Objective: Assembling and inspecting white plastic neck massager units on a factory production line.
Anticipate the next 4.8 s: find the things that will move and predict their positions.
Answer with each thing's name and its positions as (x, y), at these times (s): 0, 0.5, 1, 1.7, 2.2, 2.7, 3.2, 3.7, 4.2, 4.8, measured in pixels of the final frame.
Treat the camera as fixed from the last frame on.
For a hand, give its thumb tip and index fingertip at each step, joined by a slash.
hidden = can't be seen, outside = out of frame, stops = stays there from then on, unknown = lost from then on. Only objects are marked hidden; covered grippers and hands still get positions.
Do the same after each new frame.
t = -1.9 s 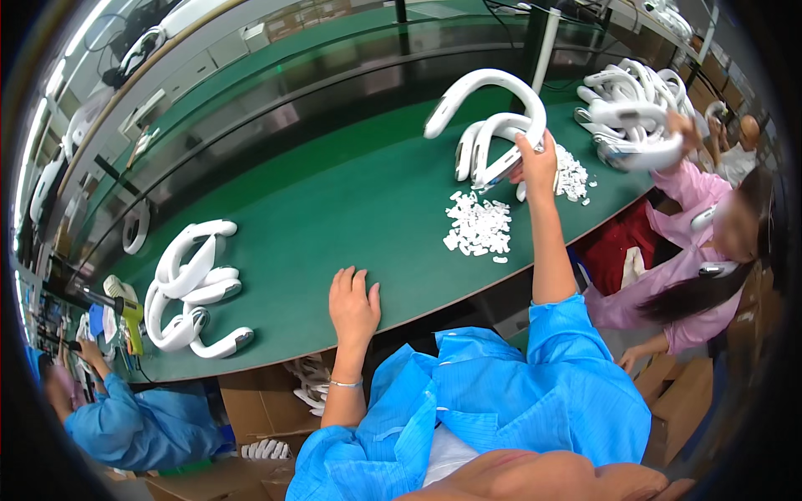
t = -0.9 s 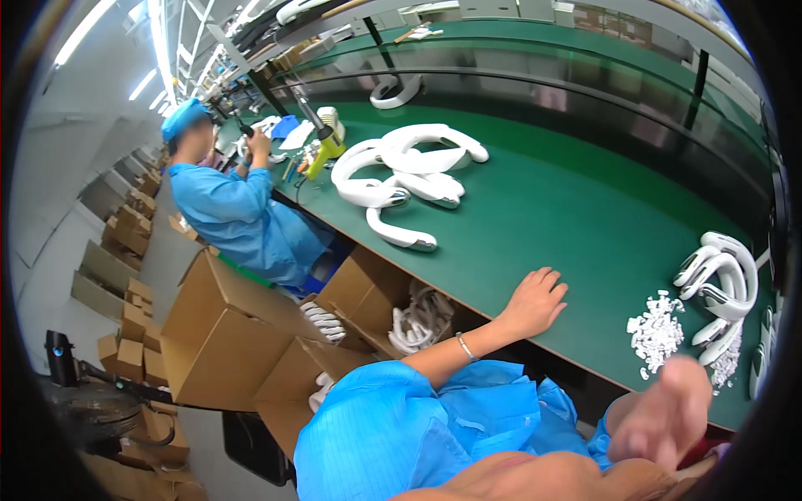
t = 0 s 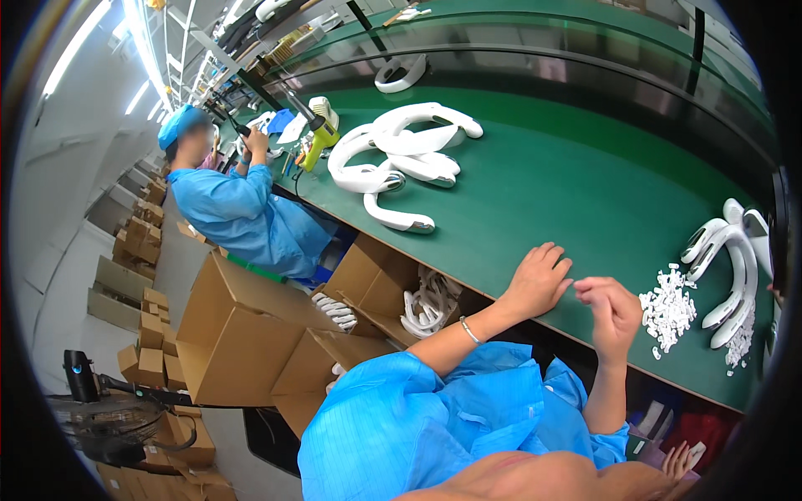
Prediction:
white U-shaped neck massager: (401, 79) (401, 79) (417, 68) (434, 80) (548, 107) (548, 195) (531, 198) (563, 182) (597, 241) (598, 255)
small white plastic cap: hidden hidden hidden hidden hidden hidden hidden hidden (653, 280) (623, 289)
left hand: (569, 285)/(570, 264) (513, 190)/(513, 182) (432, 86)/(427, 81) (444, 94)/(440, 93) (529, 138)/(533, 121) (503, 235)/(521, 227) (527, 213)/(518, 208) (553, 222)/(561, 231) (587, 272)/(589, 258) (591, 290)/(593, 263)
right hand: (594, 305)/(596, 285) (583, 300)/(586, 296) (591, 312)/(589, 305) (583, 369)/(581, 364) (584, 296)/(586, 290) (671, 278)/(670, 260) (671, 274)/(670, 273) (672, 270)/(678, 270) (657, 283)/(657, 269) (632, 284)/(630, 288)

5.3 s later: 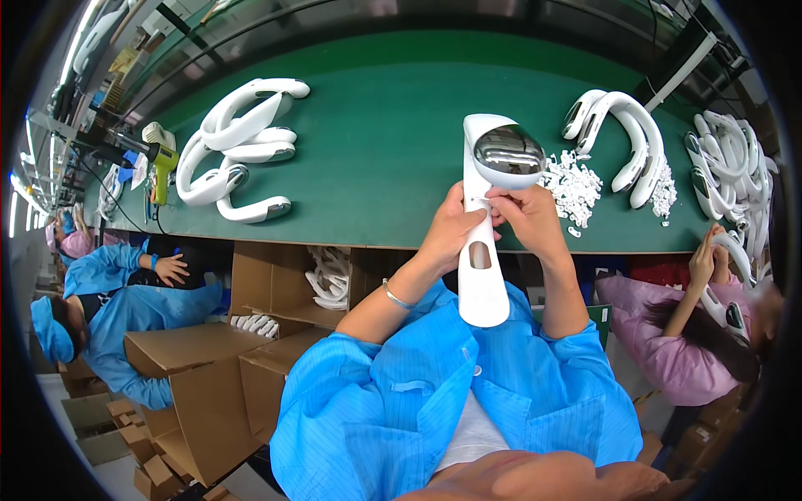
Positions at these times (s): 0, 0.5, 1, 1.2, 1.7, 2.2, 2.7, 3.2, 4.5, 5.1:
white U-shaped neck massager: (482, 175) (509, 162) (505, 181) (498, 183) (506, 173) (516, 183) (491, 182) (516, 182) (457, 264) (462, 207)
left hand: (488, 213)/(487, 188) (491, 216)/(486, 185) (488, 212)/(496, 192) (483, 211)/(497, 196) (485, 209)/(497, 192) (488, 216)/(497, 199) (480, 199)/(494, 194) (495, 215)/(496, 190) (491, 249)/(503, 238) (475, 207)/(484, 196)
right hand: (498, 203)/(492, 199) (493, 211)/(501, 194) (504, 226)/(498, 196) (502, 216)/(492, 192) (512, 216)/(508, 193) (504, 217)/(509, 186) (494, 205)/(486, 199) (506, 222)/(502, 191) (474, 262)/(486, 201) (514, 233)/(511, 203)

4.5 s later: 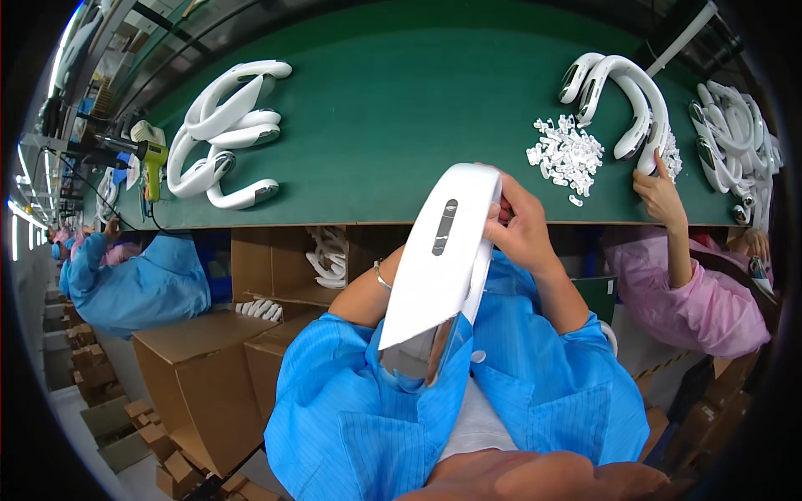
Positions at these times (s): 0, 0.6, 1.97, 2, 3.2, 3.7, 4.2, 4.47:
white U-shaped neck massager: (449, 238) (452, 177) (659, 99) (652, 95) stops
white U-shaped neck massager: (214, 105) (214, 105) hidden hidden (165, 81) (450, 152) (476, 177) (488, 183)
small white plastic cap: hidden hidden hidden hidden hidden (560, 126) (497, 168) (496, 172)
left hand: (486, 220)/(499, 208) (468, 176)/(478, 164) (408, 159)/(407, 140) (398, 157)/(396, 138) (153, 102)/(137, 103) (444, 150)/(447, 130) (475, 146)/(484, 136) (480, 159)/(484, 145)
right hand: (469, 234)/(478, 170) (511, 203)/(507, 171) (666, 137)/(669, 111) (669, 138)/(670, 110) (572, 134)/(568, 122) (565, 133)/(562, 126) (507, 176)/(504, 169) (501, 191)/(498, 182)

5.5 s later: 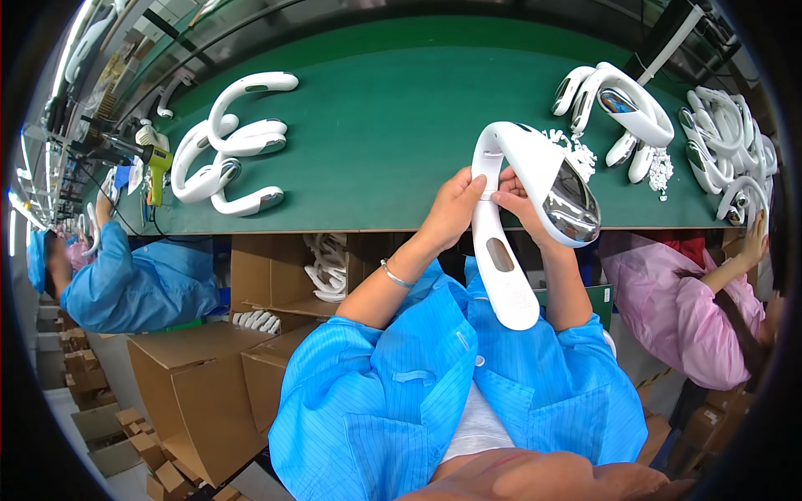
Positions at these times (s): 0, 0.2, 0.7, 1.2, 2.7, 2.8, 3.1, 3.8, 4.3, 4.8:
white U-shaped neck massager: (504, 163) (497, 154) (518, 160) (503, 155) (458, 202) (464, 203) (459, 225) (458, 151) (583, 55) (639, 80)
left hand: (485, 180)/(495, 178) (484, 195)/(485, 179) (499, 202)/(494, 156) (495, 202)/(487, 157) (465, 211)/(475, 199) (468, 212)/(477, 198) (478, 214)/(483, 208) (512, 167)/(513, 156) (544, 127)/(534, 95) (428, 161)/(426, 145)
right hand: (501, 197)/(509, 182) (488, 201)/(492, 181) (507, 201)/(495, 171) (501, 203)/(490, 174) (488, 199)/(474, 177) (488, 198)/(474, 176) (487, 204)/(478, 175) (520, 206)/(509, 185) (624, 160)/(619, 147) (668, 125)/(670, 135)

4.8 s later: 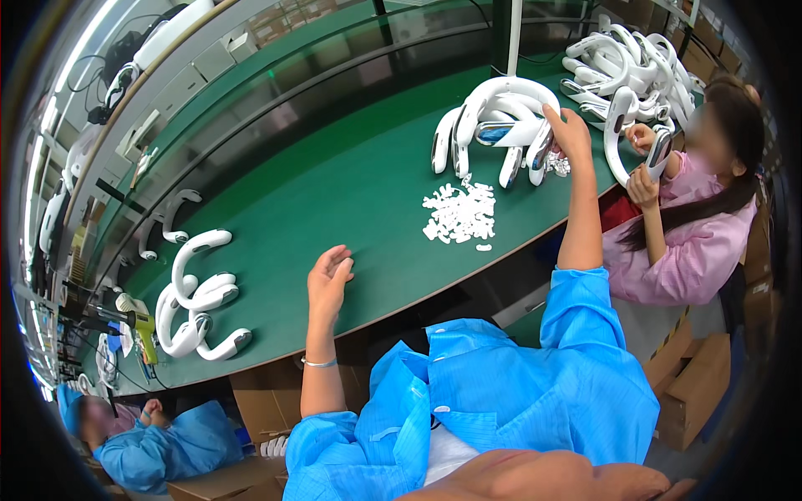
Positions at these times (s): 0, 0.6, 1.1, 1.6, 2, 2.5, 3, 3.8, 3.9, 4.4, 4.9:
white U-shaped neck massager: (508, 88) (504, 89) (532, 96) (521, 99) (508, 99) stops
white U-shaped neck massager: (173, 210) (173, 210) (173, 210) (173, 210) (173, 210) (210, 166) (289, 152) (360, 222) (362, 194) (369, 197) (399, 228)
small white plastic cap: hidden hidden hidden hidden hidden hidden (456, 182) (384, 219) (375, 224) (380, 236) hidden
left hand: (350, 264)/(345, 250) (334, 274)/(330, 261) (335, 276)/(332, 262) (289, 249)/(282, 236) (188, 208)/(180, 216) (215, 209)/(216, 213) (322, 179)/(332, 179) (383, 233)/(377, 214) (385, 235)/(378, 217) (386, 244)/(380, 223) (387, 256)/(384, 233)
right hand: (545, 111)/(556, 117) (547, 106)/(552, 124) (556, 101)/(563, 113) (555, 119)/(570, 104) (478, 203)/(473, 193) (464, 203)/(456, 194) (467, 185)/(461, 182) (387, 220)/(382, 218) (385, 223)/(381, 220) (390, 239)/(389, 232) (394, 256)/(392, 247)

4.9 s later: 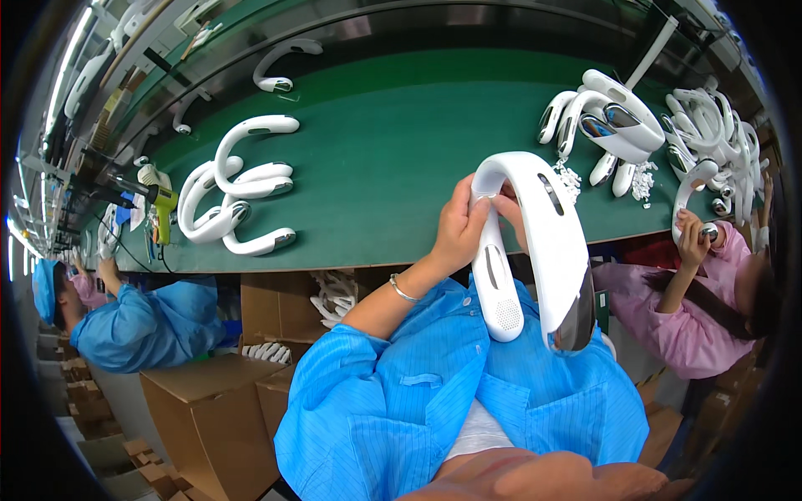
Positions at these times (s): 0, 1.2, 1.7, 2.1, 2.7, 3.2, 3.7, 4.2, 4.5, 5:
white U-shaped neck massager: (526, 188) (590, 73) (639, 108) (644, 117) (658, 124) stops
white U-shaped neck massager: (269, 61) (269, 61) (269, 61) (269, 61) (357, 28) (419, 26) (567, 80) (567, 157) (572, 163) (570, 153)
small white plastic cap: hidden hidden hidden hidden hidden hidden hidden (568, 179) (549, 184) (537, 182)
left hand: (488, 204)/(491, 180) (503, 158)/(494, 140) (429, 148)/(422, 133) (363, 82)/(349, 72) (333, 51)/(318, 54) (368, 62)/(369, 66) (459, 122)/(467, 126) (512, 184)/(510, 178) (533, 195)/(531, 183) (531, 204)/(530, 180)
right hand: (494, 206)/(493, 197) (604, 168)/(613, 152) (661, 115)/(656, 138) (679, 139)/(662, 150) (661, 205)/(665, 202) (650, 191)/(654, 189) (580, 192)/(577, 182) (573, 186)/(570, 178) (559, 189)/(554, 185) (547, 189)/(541, 185)

